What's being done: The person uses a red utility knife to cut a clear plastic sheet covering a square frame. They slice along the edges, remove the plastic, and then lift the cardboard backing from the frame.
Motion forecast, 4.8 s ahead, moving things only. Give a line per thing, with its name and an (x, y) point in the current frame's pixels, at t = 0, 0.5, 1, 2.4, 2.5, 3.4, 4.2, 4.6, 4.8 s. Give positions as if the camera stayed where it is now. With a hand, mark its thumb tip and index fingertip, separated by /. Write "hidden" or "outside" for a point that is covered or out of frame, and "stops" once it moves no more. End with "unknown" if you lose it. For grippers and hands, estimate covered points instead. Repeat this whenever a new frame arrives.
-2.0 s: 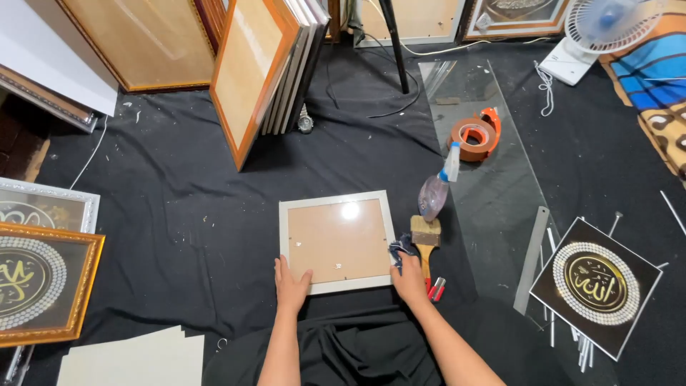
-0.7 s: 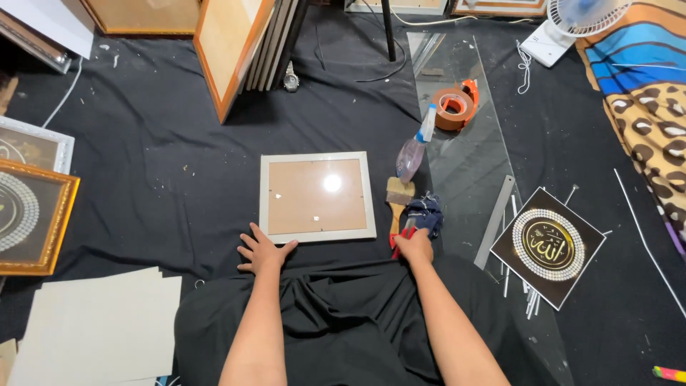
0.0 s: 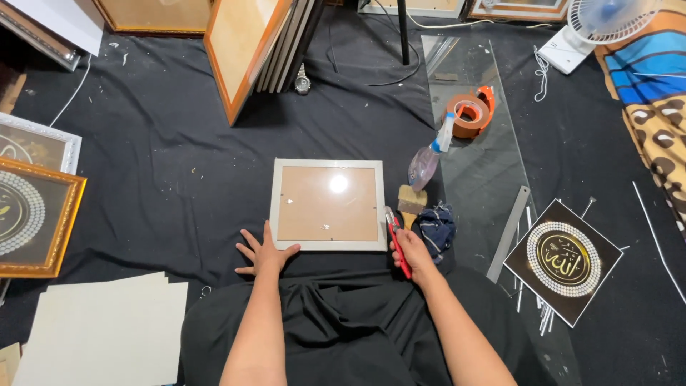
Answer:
red utility knife: (398, 242) (384, 194) (378, 182) (376, 180) (377, 180) (378, 181) (379, 195) (381, 205) (381, 207)
right hand: (398, 229)/(394, 233) (380, 200)/(388, 191) (377, 189)/(383, 178) (375, 187)/(382, 178) (376, 188)/(383, 178) (375, 190)/(382, 179) (377, 202)/(384, 193) (377, 211)/(385, 200) (378, 215)/(385, 205)

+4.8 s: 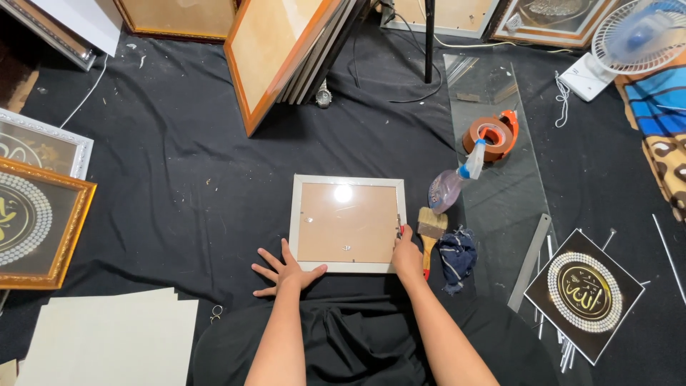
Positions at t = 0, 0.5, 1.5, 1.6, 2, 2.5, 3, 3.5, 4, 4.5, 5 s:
red utility knife: (401, 231) (401, 242) (403, 249) (403, 251) (402, 248) (403, 245) (403, 249) (404, 259) (408, 262) (401, 248) (402, 252)
left hand: (329, 266)/(282, 241) (328, 267)/(281, 242) (334, 275)/(297, 246) stops
right hand: (399, 240)/(405, 229) (400, 249)/(407, 237) (402, 262)/(409, 245) (401, 264)/(409, 247) (401, 261)/(408, 245) (400, 258)/(408, 241) (401, 262)/(408, 247) (401, 270)/(410, 254) (405, 274)/(414, 259) (400, 261)/(408, 246) (400, 263)/(408, 249)

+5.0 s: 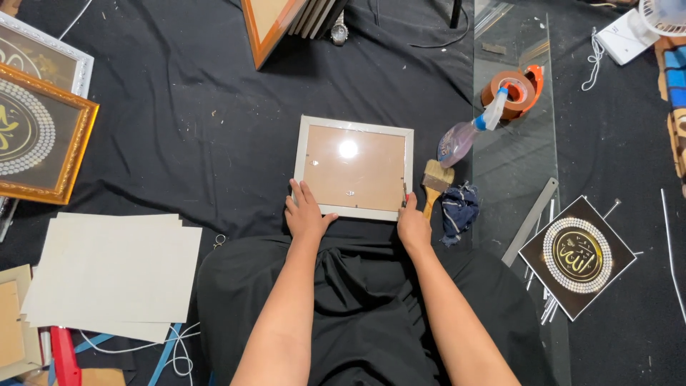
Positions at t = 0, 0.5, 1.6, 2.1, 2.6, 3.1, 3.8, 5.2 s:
red utility knife: (405, 198) (405, 207) (409, 215) (338, 201) (333, 202) (334, 203) (335, 203) (374, 206)
left hand: (336, 216)/(301, 183) (336, 216)/(301, 184) (335, 217)/(300, 184) (317, 212)/(290, 196) stops
right hand: (402, 209)/(412, 196) (403, 218)/(412, 206) (406, 227)/(413, 213) (341, 207)/(336, 196) (334, 208)/(328, 198) (333, 210)/(327, 199) (332, 211)/(328, 200) (374, 213)/(371, 204)

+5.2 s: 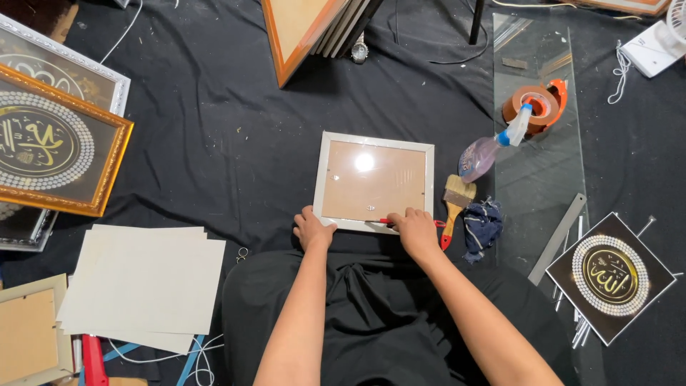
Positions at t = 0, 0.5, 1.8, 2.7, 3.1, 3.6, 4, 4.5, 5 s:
red utility knife: (394, 222) (398, 223) (405, 222) (404, 222) (407, 223) (412, 225) (407, 222) (412, 225) (414, 224)
left hand: (334, 226)/(311, 211) (335, 226)/(311, 211) (335, 226)/(311, 211) (335, 226)/(312, 211) (335, 225)/(312, 211) (335, 226)/(313, 212) (334, 225)/(311, 211) (334, 225)/(312, 211) (358, 233)/(369, 221)
right hand: (394, 229)/(391, 220) (400, 230)/(397, 220) (406, 228)/(400, 218) (405, 228)/(399, 219) (409, 229)/(403, 220) (415, 230)/(408, 220) (407, 228)/(401, 218) (414, 230)/(408, 221) (414, 232)/(408, 221)

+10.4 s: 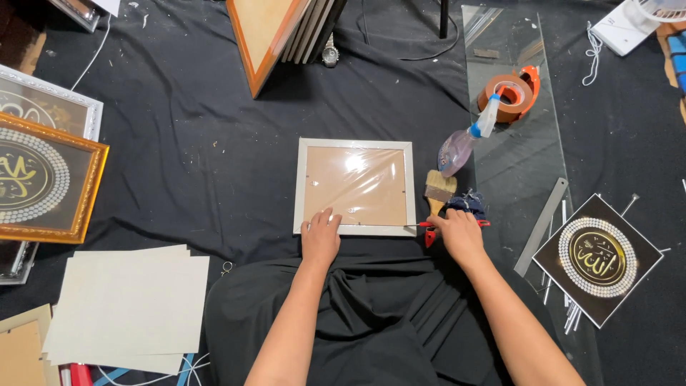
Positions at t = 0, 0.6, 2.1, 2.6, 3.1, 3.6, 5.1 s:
red utility knife: (439, 224) (403, 218) (340, 144) stops
left hand: (335, 235)/(339, 218) (348, 235)/(332, 201) (351, 230)/(334, 193) stops
right hand: (437, 232)/(433, 223) (399, 225)/(401, 215) (336, 151)/(332, 143) stops

